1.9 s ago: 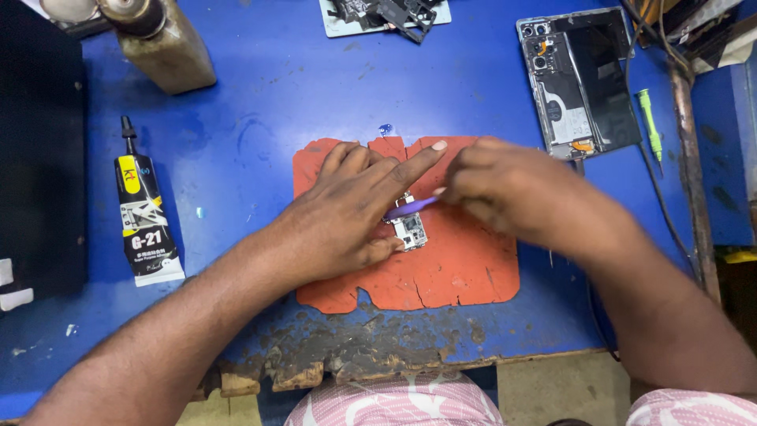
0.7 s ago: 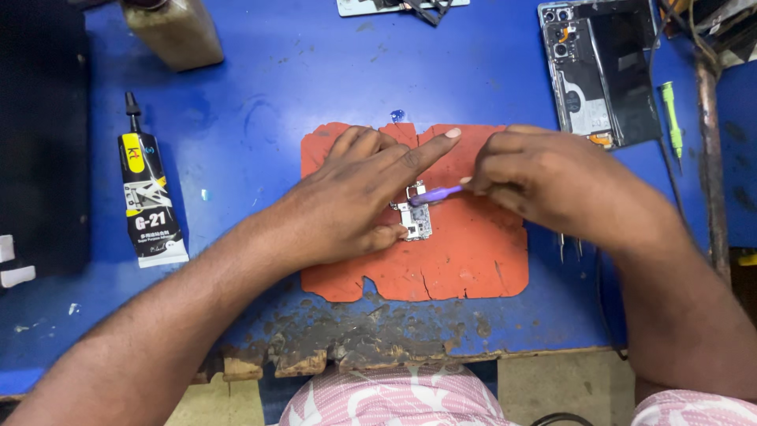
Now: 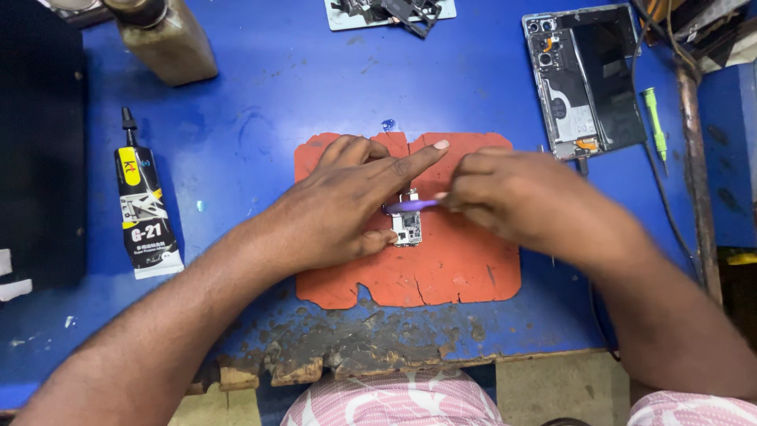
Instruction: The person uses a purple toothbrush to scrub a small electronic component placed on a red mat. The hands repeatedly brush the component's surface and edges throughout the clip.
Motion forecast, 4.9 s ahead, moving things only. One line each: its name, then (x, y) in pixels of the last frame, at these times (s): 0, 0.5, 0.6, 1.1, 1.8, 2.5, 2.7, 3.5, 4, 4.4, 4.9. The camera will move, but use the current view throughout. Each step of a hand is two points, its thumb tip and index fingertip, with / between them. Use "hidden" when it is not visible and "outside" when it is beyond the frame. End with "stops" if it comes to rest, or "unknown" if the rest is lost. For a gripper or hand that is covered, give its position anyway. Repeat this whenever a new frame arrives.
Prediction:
purple toothbrush: (420, 205) (414, 205) (437, 201) (417, 203) (426, 204) (412, 212) (435, 204) (418, 204) (415, 204) (429, 203) (416, 204)

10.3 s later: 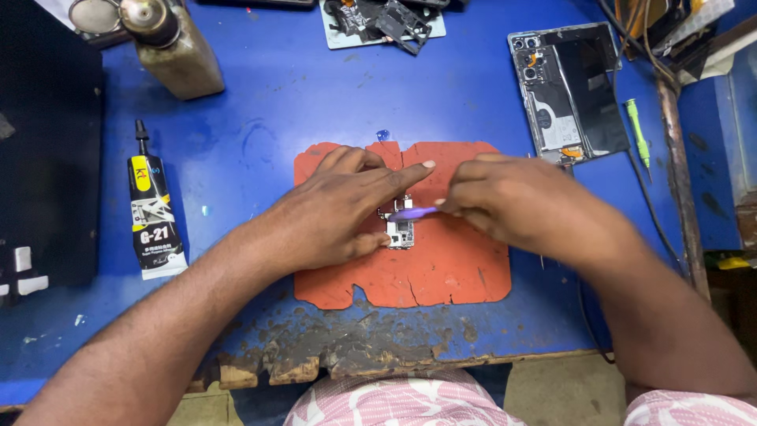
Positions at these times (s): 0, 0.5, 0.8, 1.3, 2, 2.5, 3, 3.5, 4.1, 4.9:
purple toothbrush: (422, 212) (404, 217) (400, 217) (421, 210) (412, 210) (413, 214) (402, 211) (425, 210) (423, 210) (409, 210)

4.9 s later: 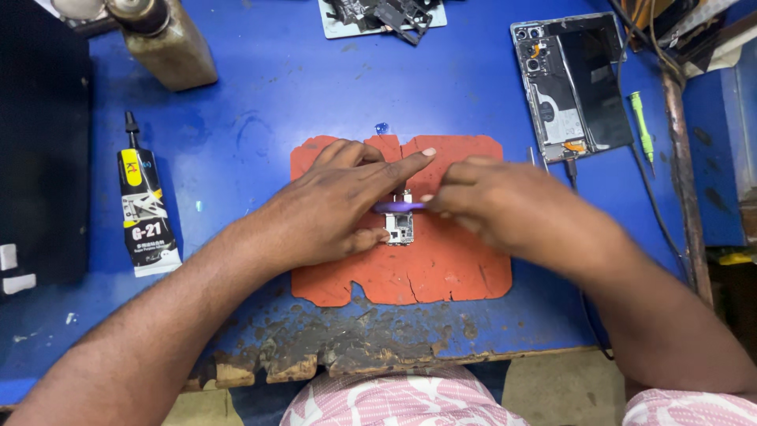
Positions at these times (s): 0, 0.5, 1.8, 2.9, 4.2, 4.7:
purple toothbrush: (408, 206) (410, 210) (396, 211) (414, 208) (473, 168) (415, 213)
right hand: (457, 219)/(439, 208) (459, 223)/(439, 210) (453, 222)/(428, 210) (461, 218)/(432, 207) (512, 177)/(502, 159) (460, 217)/(445, 199)

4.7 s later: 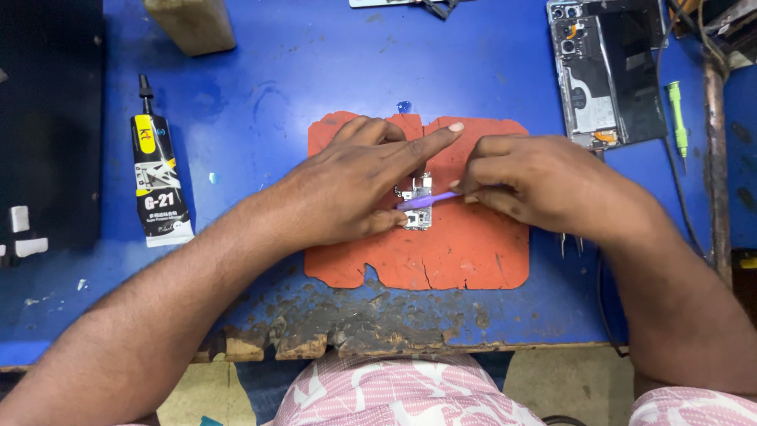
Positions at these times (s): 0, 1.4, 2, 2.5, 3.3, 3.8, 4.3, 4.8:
purple toothbrush: (435, 198) (479, 175) (444, 209) (453, 186) (444, 213) (464, 191) (449, 215) (464, 182)
small silver circuit board: (416, 208) (425, 216) stops
right hand: (482, 204)/(467, 185) (508, 168)/(506, 153) (477, 182)/(477, 179) (474, 173)/(478, 166) (483, 175)/(482, 175) (489, 175)/(487, 169) (483, 180)/(478, 179) (484, 165)/(481, 161)

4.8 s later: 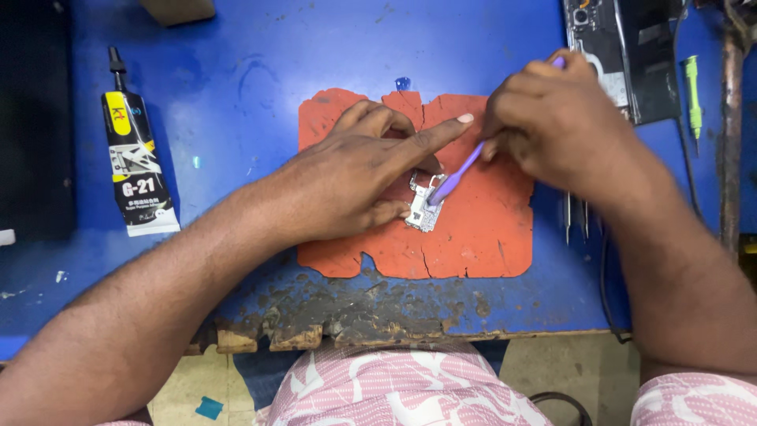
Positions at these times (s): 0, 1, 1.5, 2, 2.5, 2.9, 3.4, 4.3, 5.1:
purple toothbrush: (465, 166) (455, 168) (446, 182) (438, 184) (450, 167) (446, 170) (447, 176) (443, 190) (445, 172)
left hand: (401, 209)/(468, 115) (401, 215)/(466, 111) (394, 210)/(463, 109) (392, 185)/(462, 108) (392, 185)/(461, 105) (398, 185)/(463, 107) (395, 185)/(466, 106) (387, 187)/(461, 111) (388, 187)/(463, 110)
right hand: (487, 147)/(484, 143) (480, 158)/(484, 143) (481, 158)/(479, 148) (476, 158)/(475, 150) (473, 155)/(473, 148) (486, 145)/(477, 151) (487, 147)/(478, 159) (484, 152)/(482, 159) (483, 145)/(479, 151)

